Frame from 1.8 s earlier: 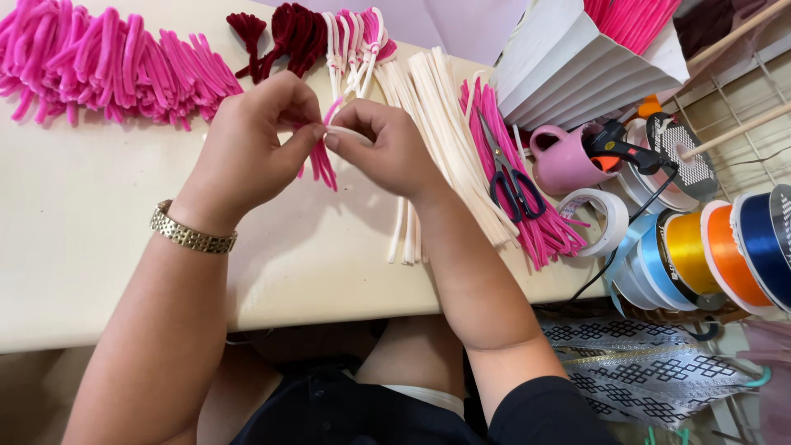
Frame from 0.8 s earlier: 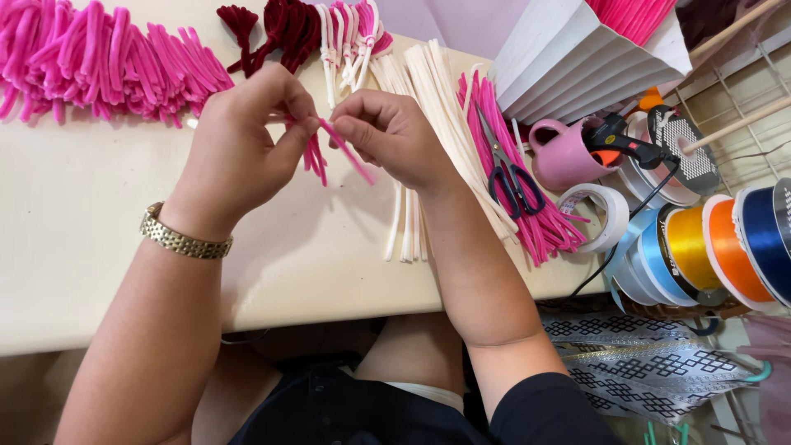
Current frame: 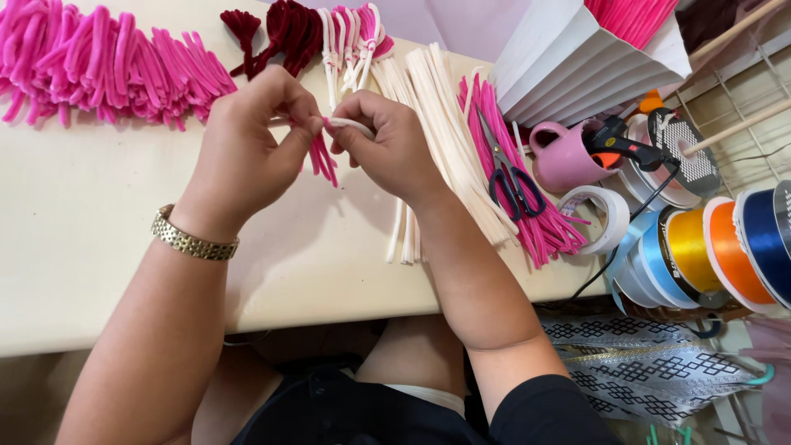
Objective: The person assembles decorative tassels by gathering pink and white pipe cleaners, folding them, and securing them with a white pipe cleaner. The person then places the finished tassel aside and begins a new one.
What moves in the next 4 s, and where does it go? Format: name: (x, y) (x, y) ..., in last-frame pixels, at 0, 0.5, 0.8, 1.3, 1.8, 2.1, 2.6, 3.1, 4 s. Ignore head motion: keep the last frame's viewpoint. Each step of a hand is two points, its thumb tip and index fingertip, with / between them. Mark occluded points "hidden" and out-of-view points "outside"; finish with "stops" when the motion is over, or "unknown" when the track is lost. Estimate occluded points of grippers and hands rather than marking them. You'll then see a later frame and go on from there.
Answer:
pink and white pipe cleaner tassel: (321, 146) (325, 148) (319, 155) (327, 151) (324, 156) (323, 164) (328, 151) (324, 154) (321, 174)
left hand: (311, 120)/(302, 122) (306, 133)/(313, 130) (318, 125)/(290, 116) (320, 122)/(304, 126) (319, 131)/(301, 126) (322, 136)/(303, 131) (313, 145)/(321, 136) (306, 145)/(317, 145) (307, 147)/(316, 156)
right hand: (326, 124)/(337, 134) (339, 131)/(334, 133) (332, 122)/(332, 126) (333, 129)/(335, 118) (336, 134)/(339, 136) (330, 140)/(339, 146) (338, 133)/(342, 134) (335, 136)/(335, 133) (323, 143)/(322, 149)

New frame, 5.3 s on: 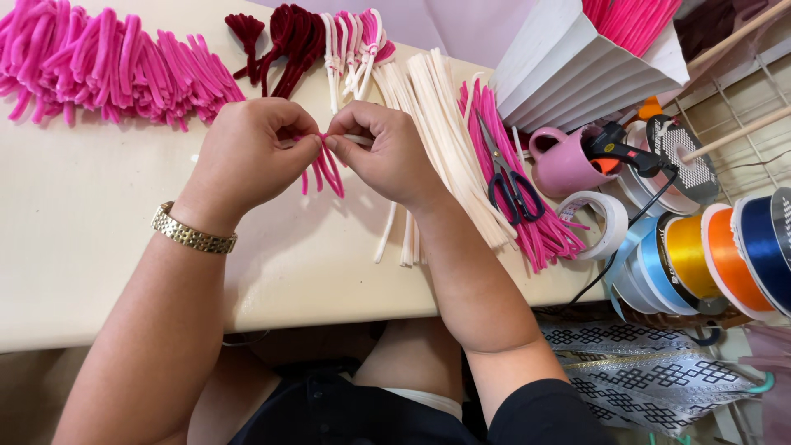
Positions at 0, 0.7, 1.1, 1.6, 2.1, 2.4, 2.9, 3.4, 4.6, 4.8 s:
pink and white pipe cleaner tassel: (325, 161) (328, 156) (320, 188) (299, 209) (304, 240) (303, 245) (301, 242) (301, 239) (304, 246) (302, 248)
left hand: (309, 144)/(310, 149) (311, 147)/(319, 146) (291, 193)/(292, 199) (279, 245)/(291, 238) (282, 266)/(303, 240) (279, 263)/(301, 230) (285, 258)/(287, 258) (287, 259)/(289, 259) (288, 269)/(293, 257) (290, 269)/(295, 257)
right hand: (323, 140)/(328, 143) (337, 135)/(337, 135) (301, 161)/(304, 158) (289, 175)/(300, 173) (314, 151)/(314, 149) (332, 169)/(328, 163) (285, 293)/(297, 275) (307, 260)/(311, 257) (316, 264)/(322, 265) (317, 262)/(325, 264)

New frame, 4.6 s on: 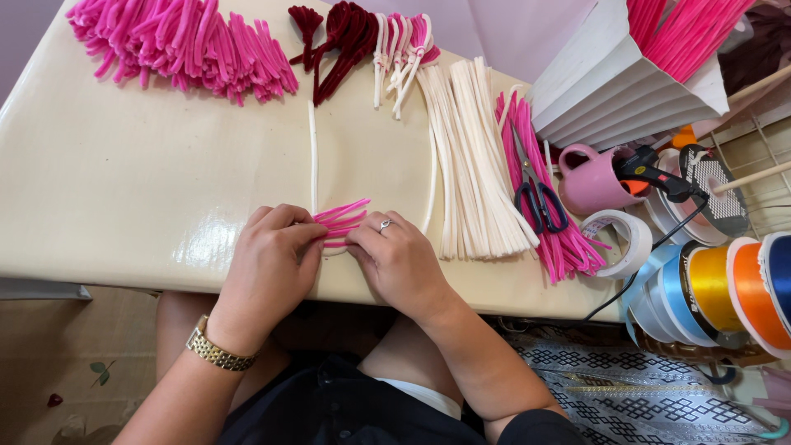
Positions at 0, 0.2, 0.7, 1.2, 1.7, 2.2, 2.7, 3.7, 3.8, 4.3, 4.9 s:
pink and white pipe cleaner tassel: (336, 224) (335, 225) (335, 226) (338, 229) (339, 223) (340, 221) (340, 218) (351, 221) (357, 218) (354, 221) (348, 222)
left hand: (319, 243)/(325, 233) (321, 244)/(326, 233) (325, 251)/(324, 249) (325, 251)/(324, 249) (323, 246)/(337, 238) (322, 251)/(339, 234) (322, 246)/(341, 230) (325, 253)/(344, 205) (330, 252)/(348, 213) (334, 254)/(348, 215) (317, 256)/(356, 218)
right hand: (346, 242)/(351, 244) (347, 240)/(354, 243) (351, 239)/(355, 244) (365, 238)/(370, 242) (368, 233)/(365, 235) (363, 231)/(369, 235) (367, 225)/(367, 231) (365, 224)/(372, 235) (363, 222)/(370, 232) (365, 225)/(362, 224) (361, 219)/(353, 216)

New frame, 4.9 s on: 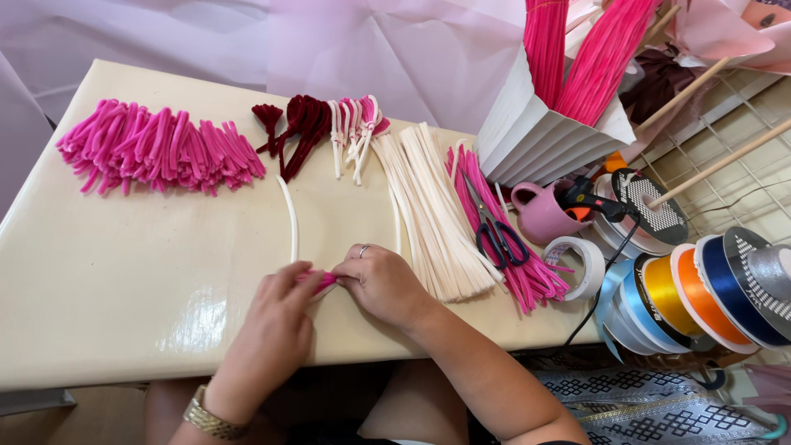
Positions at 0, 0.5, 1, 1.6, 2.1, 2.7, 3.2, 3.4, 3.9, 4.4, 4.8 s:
pink and white pipe cleaner tassel: (323, 281) (319, 280) (318, 278) (312, 286) (302, 305) (301, 305) (298, 304) (299, 303) (302, 300) (298, 304) (304, 288)
left hand: (297, 317)/(328, 276) (310, 299)/(316, 286) (310, 293)/(310, 286) (298, 270)/(311, 249) (282, 282)/(295, 271) (287, 289)/(317, 291) (255, 270)/(280, 248) (298, 329)/(303, 289) (302, 322)/(298, 298) (257, 296)/(261, 274) (284, 319)/(276, 293)
right hand: (335, 276)/(327, 274) (337, 278)/(331, 275) (335, 276)/(335, 278) (335, 278)/(337, 280) (323, 288)/(326, 292) (324, 287)/(323, 289) (325, 287)/(328, 288) (324, 290)/(322, 288) (324, 294)/(322, 289) (324, 291)/(327, 290) (334, 280)/(338, 283)

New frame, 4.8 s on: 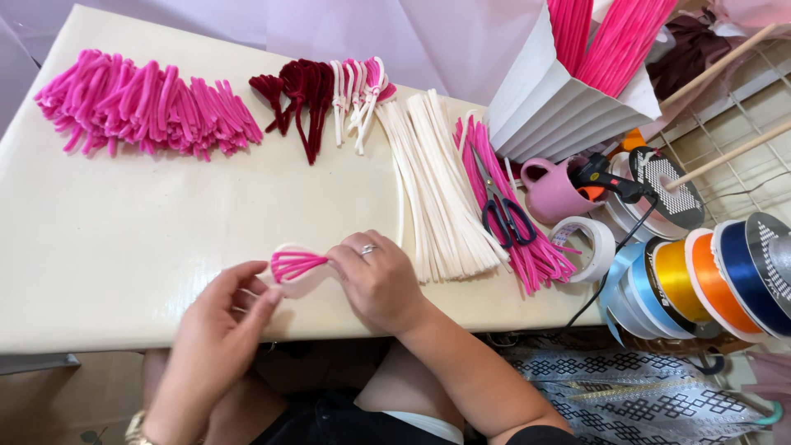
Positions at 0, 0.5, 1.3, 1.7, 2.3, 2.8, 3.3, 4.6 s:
pink and white pipe cleaner tassel: (297, 263) (297, 240) (370, 314) (369, 318) (364, 179) (359, 164) (355, 170) (341, 150)
left hand: (277, 295)/(268, 267) (330, 248)/(367, 239) (375, 338)/(393, 375) (378, 345)/(397, 381) (368, 202)/(389, 233) (364, 186)/(374, 216) (367, 190)/(373, 224) (352, 174)/(362, 206)
right hand: (329, 256)/(334, 259) (338, 258)/(339, 251) (373, 297)/(359, 292) (374, 301)/(364, 297) (370, 168)/(358, 152) (357, 156)/(350, 144) (346, 143)/(343, 136) (356, 134)/(357, 141)

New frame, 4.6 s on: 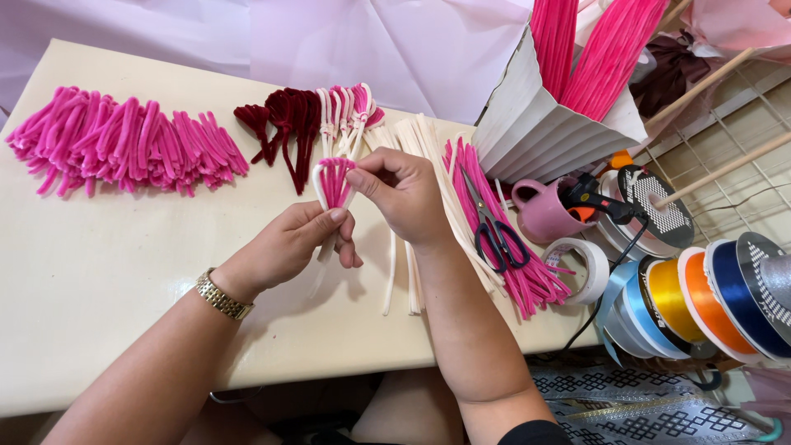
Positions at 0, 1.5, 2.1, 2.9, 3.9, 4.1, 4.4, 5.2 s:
pink and white pipe cleaner tassel: (332, 185) (314, 131) (318, 148) (306, 152) (314, 166) (319, 169) (332, 177) (324, 181)
left hand: (344, 210)/(355, 241) (340, 151)/(360, 142) (358, 168)/(370, 161) (339, 153)/(335, 163) (338, 165)/(328, 177) (338, 172)/(332, 182) (360, 198)/(356, 206) (351, 190)/(347, 195)
right hand: (347, 169)/(348, 176) (350, 170)/(344, 147) (357, 175)/(350, 178) (368, 165)/(364, 170) (363, 170)/(360, 179) (357, 176)/(365, 176) (381, 192)/(378, 194) (368, 184)/(369, 187)

